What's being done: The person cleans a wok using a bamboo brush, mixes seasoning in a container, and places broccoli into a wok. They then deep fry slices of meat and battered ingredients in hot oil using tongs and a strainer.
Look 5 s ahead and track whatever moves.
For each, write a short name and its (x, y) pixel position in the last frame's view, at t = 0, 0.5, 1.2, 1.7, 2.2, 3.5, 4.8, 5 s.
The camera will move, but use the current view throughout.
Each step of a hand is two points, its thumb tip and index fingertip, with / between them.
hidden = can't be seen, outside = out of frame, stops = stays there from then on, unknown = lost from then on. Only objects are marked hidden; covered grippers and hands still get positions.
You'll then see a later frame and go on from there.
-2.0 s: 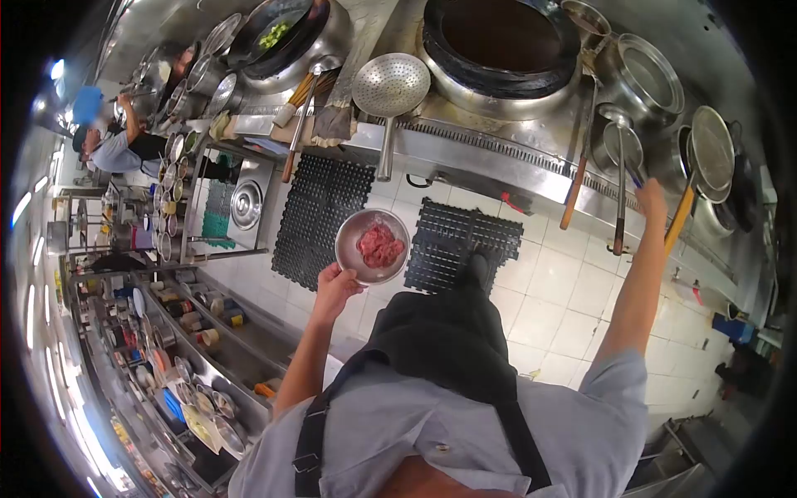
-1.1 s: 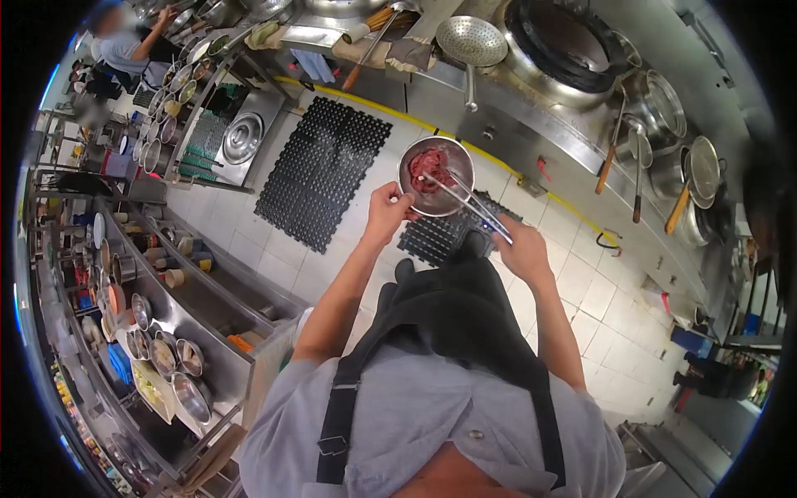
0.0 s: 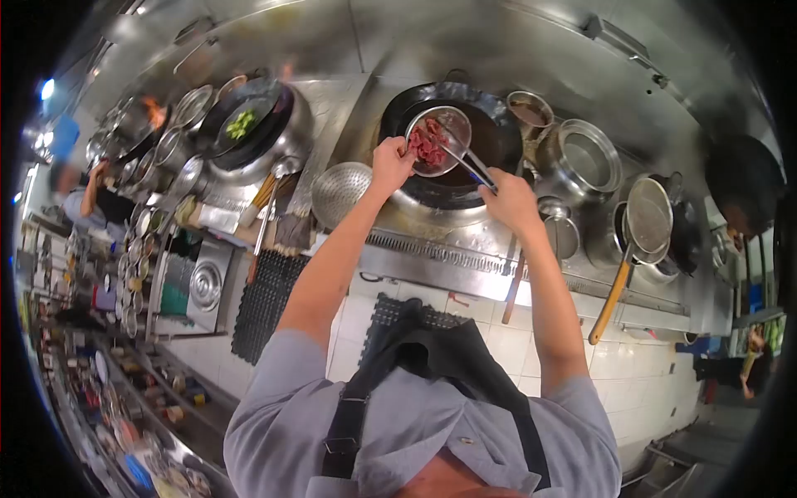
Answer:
steel bowl (beef bowl): (437, 141) (438, 123) (425, 126) (381, 132) (347, 316) outside (233, 487) (231, 484)
beef slices: (428, 143) (441, 146) (455, 157) stops
metal tongs with blue grip: (467, 159) (466, 159) (441, 165) (509, 192) hidden hidden hidden hidden
steel bowl of pink meat: hidden hidden hidden hidden hidden (176, 497) (203, 495) (218, 493)
left hand: (411, 155)/(402, 163) (411, 128)/(414, 126) (398, 135)/(396, 135) (369, 161)/(370, 161) (329, 361)/(332, 354) outside outside/(230, 497) outside
right hand: (484, 193)/(489, 179) (485, 186)/(489, 174) (458, 186)/(461, 174) (524, 225)/(529, 214) (576, 262)/(585, 254) (169, 457)/(171, 457) (189, 482)/(190, 481) (193, 463)/(193, 460)

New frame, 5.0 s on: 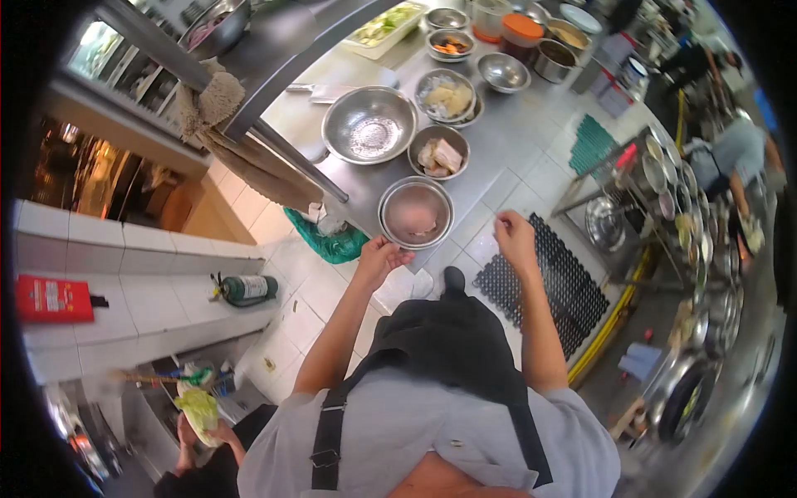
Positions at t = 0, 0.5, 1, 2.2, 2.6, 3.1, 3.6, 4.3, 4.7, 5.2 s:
small steel bowl (pork belly bowl): (438, 153) (438, 153) (438, 153) (514, 206) (567, 442) (597, 493) (613, 473) (548, 289) (547, 98) (490, 74)
pork belly pieces: (438, 157) (438, 157) (438, 157) (514, 210) (567, 444) (593, 491) hidden hidden hidden hidden
left hand: (396, 246)/(398, 241) (400, 327)/(399, 325) (445, 326)/(446, 325) (518, 232)/(517, 230) (562, 449)/(557, 445) (558, 450)/(559, 443) (477, 377)/(476, 375) (402, 275)/(405, 270) (395, 261)/(395, 255) (403, 245)/(404, 245)
right hand: (498, 223)/(500, 220) (464, 425)/(461, 431) (438, 454)/(439, 454) (501, 444)/(500, 444) (558, 472)/(567, 459) (590, 497)/outside (598, 479)/(602, 479) (546, 312)/(541, 309) (554, 119)/(551, 125) (501, 79)/(501, 80)

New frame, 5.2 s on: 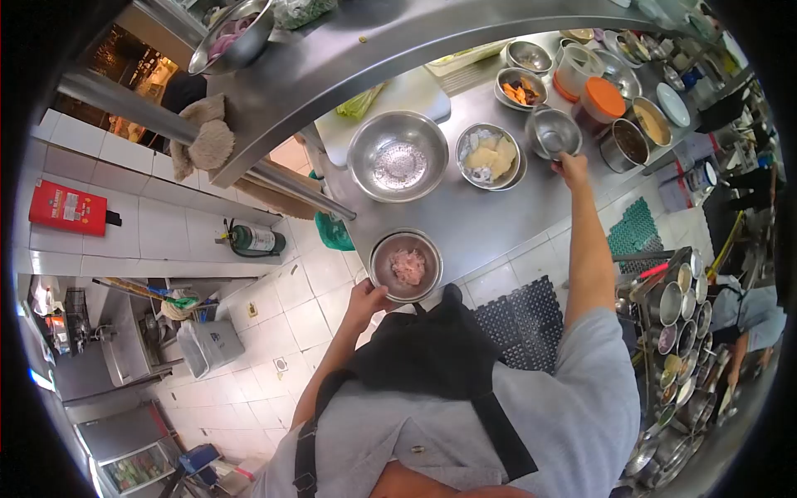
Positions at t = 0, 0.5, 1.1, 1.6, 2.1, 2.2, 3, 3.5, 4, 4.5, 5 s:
small steel bowl (pork belly bowl): (553, 134) (512, 129) stops
stacked steel bowls of yellow and white ingredients: (489, 157) (484, 172) (464, 230) stops
left hand: (384, 288)/(386, 285) (381, 277)/(380, 274) (371, 282)/(376, 279) (376, 344)/(374, 343) (405, 448)/(407, 444) (403, 466)/(406, 462) (412, 463)/(413, 462) (386, 438)/(388, 434) (391, 444)/(392, 440) (339, 497)/(341, 490) (331, 491)/(333, 484)
right hand: (558, 150)/(559, 149) (506, 196)/(504, 190) (471, 327)/(472, 320) (390, 481)/(391, 477) outside outside outside outside outside outside outside

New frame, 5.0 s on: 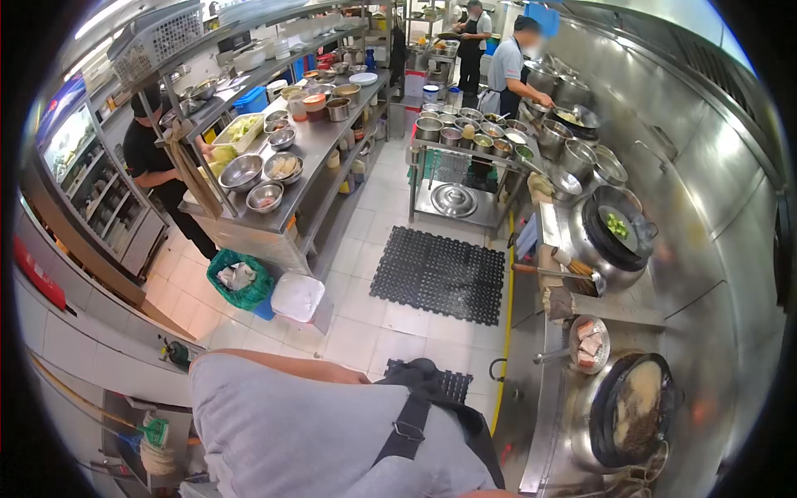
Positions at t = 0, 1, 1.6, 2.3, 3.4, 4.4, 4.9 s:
wok spatula with wooden handle: (584, 478) (552, 494) (552, 494) outside (632, 427) (609, 446) (651, 399)
left hand: (369, 399)/(370, 402) (440, 386)/(447, 388) (458, 355)/(466, 366) (410, 362)/(411, 360) (408, 360)/(406, 360) (427, 367)/(425, 364) (435, 365)/(436, 363)
right hand: (523, 459)/(529, 450) outside (495, 463)/(502, 458) outside (614, 449)/(614, 440) (553, 470)/(568, 472) (605, 436)/(614, 435)

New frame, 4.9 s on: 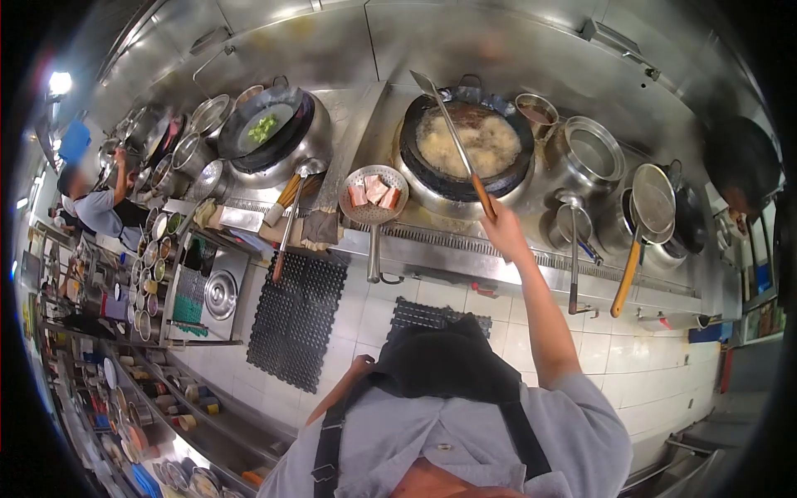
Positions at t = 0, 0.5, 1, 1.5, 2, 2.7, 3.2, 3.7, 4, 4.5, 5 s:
wok spatula with wooden handle: (457, 143) (476, 116) (539, 153) (537, 199) (559, 210) (542, 246) stops
mesh strainer with metal handle: (658, 234) (658, 234) (658, 234) (658, 234) (658, 234) (658, 234) (661, 232) (719, 201) (635, 138) (482, 95) (509, 105)
left hand: (377, 362)/(376, 359) (366, 375)/(365, 372) (368, 361)/(369, 357) (380, 354)/(381, 351) (381, 360)/(380, 357) (435, 341)/(431, 336) (617, 304)/(615, 303) (604, 303)/(599, 311) (430, 309)/(430, 310) (363, 364)/(364, 363) (357, 333)/(358, 329)
right hand: (485, 217)/(487, 201) (486, 160)/(489, 165) (544, 204)/(543, 208) (546, 252)/(543, 252) (544, 270)/(555, 255) (647, 277)/(652, 273) (640, 269)/(635, 263) (682, 274)/(688, 266) (641, 247)/(644, 230) (526, 155)/(524, 143) (553, 188)/(552, 174)

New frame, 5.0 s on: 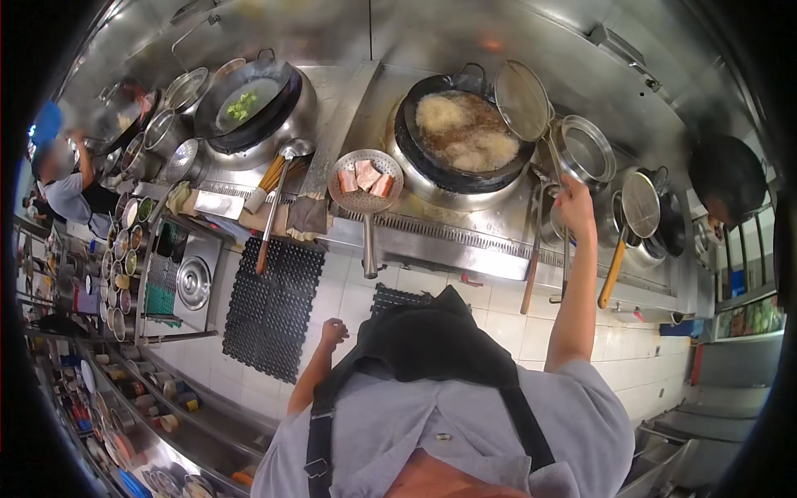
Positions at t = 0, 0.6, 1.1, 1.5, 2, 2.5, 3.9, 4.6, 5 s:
beef slices: hidden hidden (471, 142) (464, 116) (480, 104) (625, 170) (497, 129) (499, 139) (650, 191)
mesh strainer with metal handle: (524, 103) (536, 106) (494, 147) (465, 119) (485, 109) (626, 178) (498, 133) (503, 145) (647, 196)
left hand: (346, 326)/(346, 322) (371, 339)/(371, 338) (373, 349)/(371, 348) (380, 345)/(376, 345) (376, 347)/(374, 346) (349, 337)/(347, 334) (364, 376)/(362, 370) (379, 375)/(377, 370) (391, 368)/(389, 364)
right hand: (563, 192)/(562, 177) (577, 186)/(574, 170) (548, 194)/(544, 195) (500, 173)/(499, 175) (511, 173)/(508, 175) (622, 252)/(618, 244) (524, 189)/(521, 189) (552, 220)/(543, 213) (630, 266)/(628, 257)

